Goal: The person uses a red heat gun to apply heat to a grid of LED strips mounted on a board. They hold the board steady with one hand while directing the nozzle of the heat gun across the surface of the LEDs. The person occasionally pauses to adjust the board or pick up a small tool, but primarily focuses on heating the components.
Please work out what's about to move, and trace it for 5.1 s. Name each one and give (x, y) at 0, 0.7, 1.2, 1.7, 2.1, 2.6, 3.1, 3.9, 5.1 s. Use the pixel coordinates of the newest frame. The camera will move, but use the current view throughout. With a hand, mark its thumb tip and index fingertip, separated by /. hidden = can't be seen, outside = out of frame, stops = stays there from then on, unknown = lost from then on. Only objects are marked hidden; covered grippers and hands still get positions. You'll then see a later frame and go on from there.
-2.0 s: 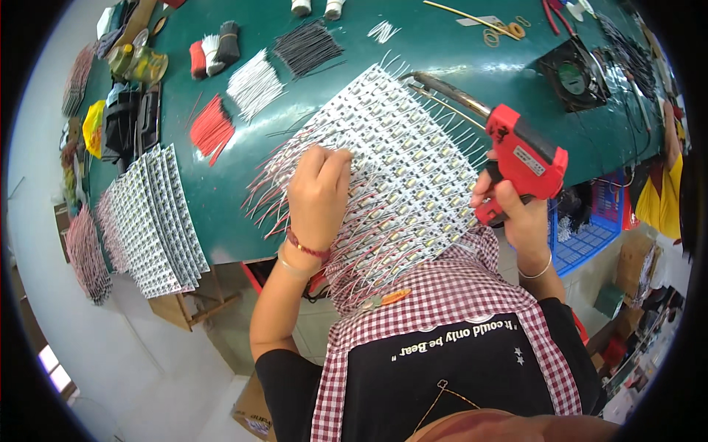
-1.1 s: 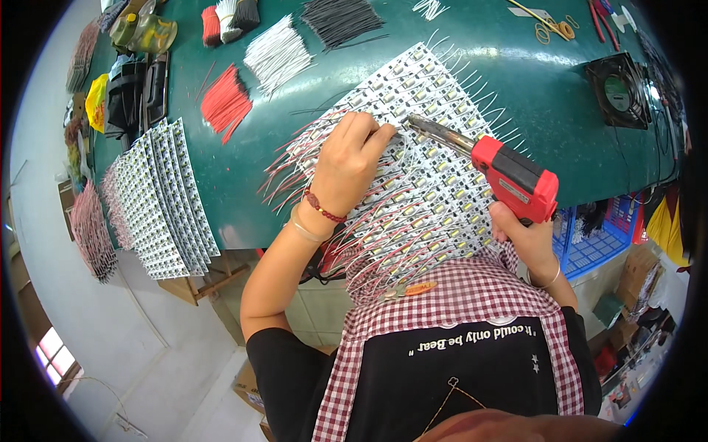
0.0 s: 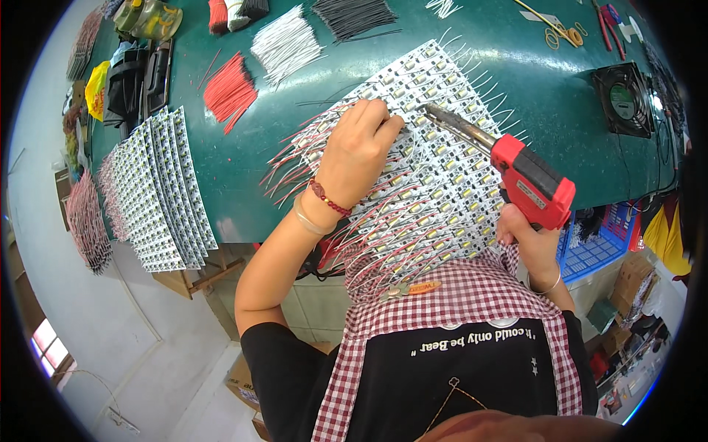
red soldering gun: (527, 177) (534, 185) (524, 195) (516, 199) (517, 200) (526, 197) (537, 197) (530, 208) (524, 216)
left hand: (387, 136)/(394, 123) (389, 139)/(406, 127) (396, 152)/(413, 139) (400, 155)/(412, 140) (399, 155)/(411, 142) (399, 155)/(412, 141) (400, 156)/(418, 146) (401, 166)/(421, 151) (401, 162)/(419, 152)
right hand: (499, 212)/(503, 200) (509, 214)/(507, 216) (500, 223)/(501, 210) (496, 225)/(495, 220) (492, 230)/(496, 217) (500, 225)/(502, 217) (513, 222)/(511, 213) (507, 235)/(504, 231) (502, 241)/(499, 227)

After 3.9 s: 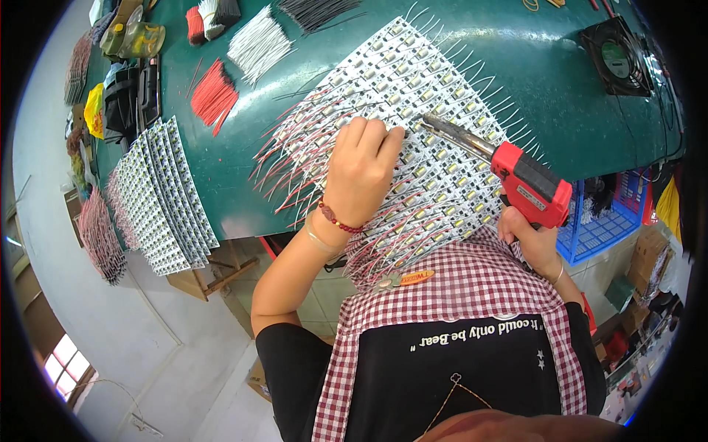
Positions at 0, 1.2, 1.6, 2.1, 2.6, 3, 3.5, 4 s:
red soldering gun: (527, 182) (523, 191) (521, 192) (527, 191) (536, 191) (538, 199) (530, 202) (521, 206)
left hand: (384, 148)/(401, 130) (385, 144)/(401, 132) (387, 146)/(400, 131) (388, 146)/(400, 130) (383, 138)/(392, 130) (400, 149)/(412, 142) (397, 152)/(408, 143) (396, 155)/(409, 144)
right hand: (503, 212)/(501, 208) (500, 219)/(497, 204) (494, 225)/(493, 215) (501, 217)/(498, 203) (511, 219)/(508, 190) (512, 225)/(508, 197) (507, 228)/(502, 204) (497, 234)/(495, 221)

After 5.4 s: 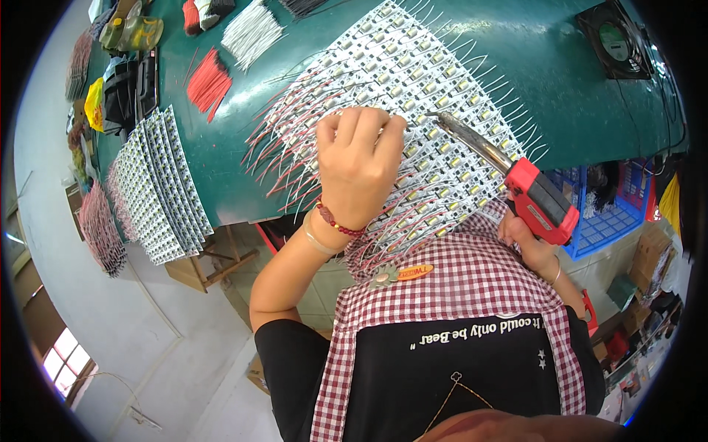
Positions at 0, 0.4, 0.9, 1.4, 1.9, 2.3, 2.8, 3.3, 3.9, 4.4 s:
red soldering gun: (537, 198) (531, 209) (526, 210) (537, 211) (531, 219) (525, 219) (531, 219) (537, 218) stops
left hand: (394, 134)/(404, 124) (403, 154)/(414, 141) (404, 153)/(417, 139) (403, 145)/(415, 136) (412, 166)/(421, 151) (410, 159)/(426, 150) (407, 157)/(425, 149) (407, 156)/(424, 148) (410, 160)/(424, 153) (397, 152)/(407, 146)
right hand: (508, 222)/(505, 192) (506, 230)/(503, 236) (503, 229)/(502, 237) (509, 234)/(506, 207) (507, 241)/(508, 249) (505, 238)/(507, 245) (504, 242)/(505, 241) stops

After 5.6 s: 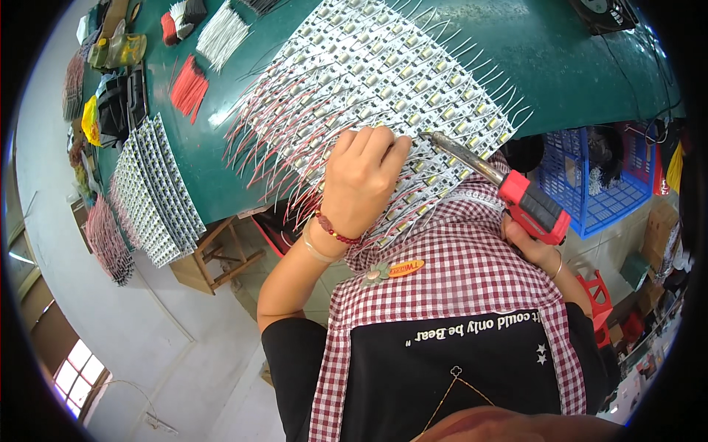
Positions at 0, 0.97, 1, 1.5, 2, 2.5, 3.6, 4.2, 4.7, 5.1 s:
red soldering gun: (531, 204) (544, 205) (543, 205) (538, 212) (529, 212) (530, 214) (544, 205) (543, 196) (540, 191) (540, 189)
left hand: (392, 156)/(406, 141) (387, 156)/(400, 144) (398, 157)/(411, 145) (405, 162)/(417, 151) (407, 167)/(414, 149) (403, 164)/(415, 146) (367, 166)/(370, 162) (411, 162)/(419, 156) (410, 162)/(420, 157) (402, 168)/(407, 167)
right hand: (500, 231)/(501, 220) (511, 229)/(508, 226) (511, 229)/(508, 226) (507, 234)/(508, 227) (502, 237)/(505, 228) (502, 238)/(506, 230) (511, 227)/(511, 226) (513, 217)/(511, 217) (510, 214)/(508, 216) (511, 209)/(508, 215)

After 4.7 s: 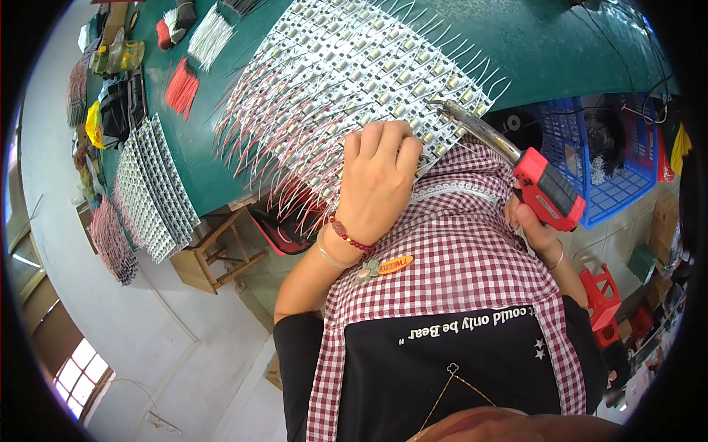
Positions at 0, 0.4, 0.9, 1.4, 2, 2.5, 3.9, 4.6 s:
red soldering gun: (544, 186) (544, 183) (548, 181) (534, 204) (542, 207) (541, 208) (560, 194) (548, 212)
left hand: (405, 156)/(415, 150) (398, 163)/(402, 161) (391, 146)/(398, 141) (394, 155)/(405, 144) (398, 151)/(409, 144) (398, 152)/(410, 142) (335, 169)/(347, 155) (398, 166)/(419, 149)
right hand: (513, 210)/(511, 212) (514, 205)/(511, 211) (518, 206)/(513, 207) (503, 230)/(507, 221) (508, 235)/(511, 225) (508, 233)/(511, 225) (530, 220)/(524, 183) (516, 236)/(519, 235)

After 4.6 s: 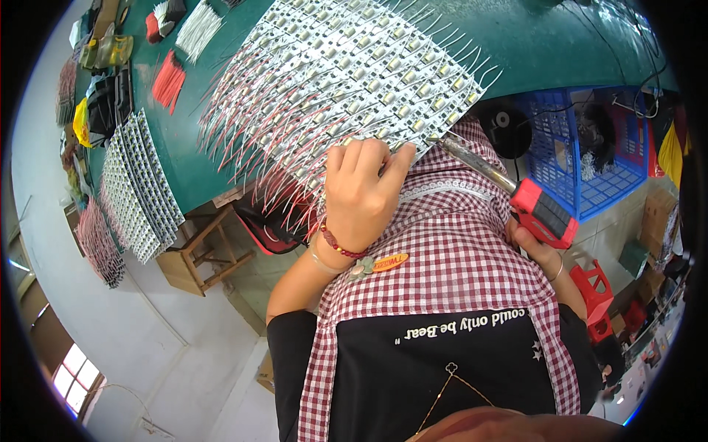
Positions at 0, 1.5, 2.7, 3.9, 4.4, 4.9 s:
red soldering gun: (540, 210) (532, 213) (589, 188) hidden hidden hidden
white LED board with wires: (342, 84) (342, 84) (346, 85) (352, 95) stops
left hand: (389, 164)/(411, 146) (389, 160)/(411, 142) (386, 163)/(406, 147) outside (222, 33)/(215, 34) (193, 27)/(203, 22)
right hand: (508, 234)/(511, 233) (500, 236)/(502, 229) (569, 207)/(562, 174) unknown

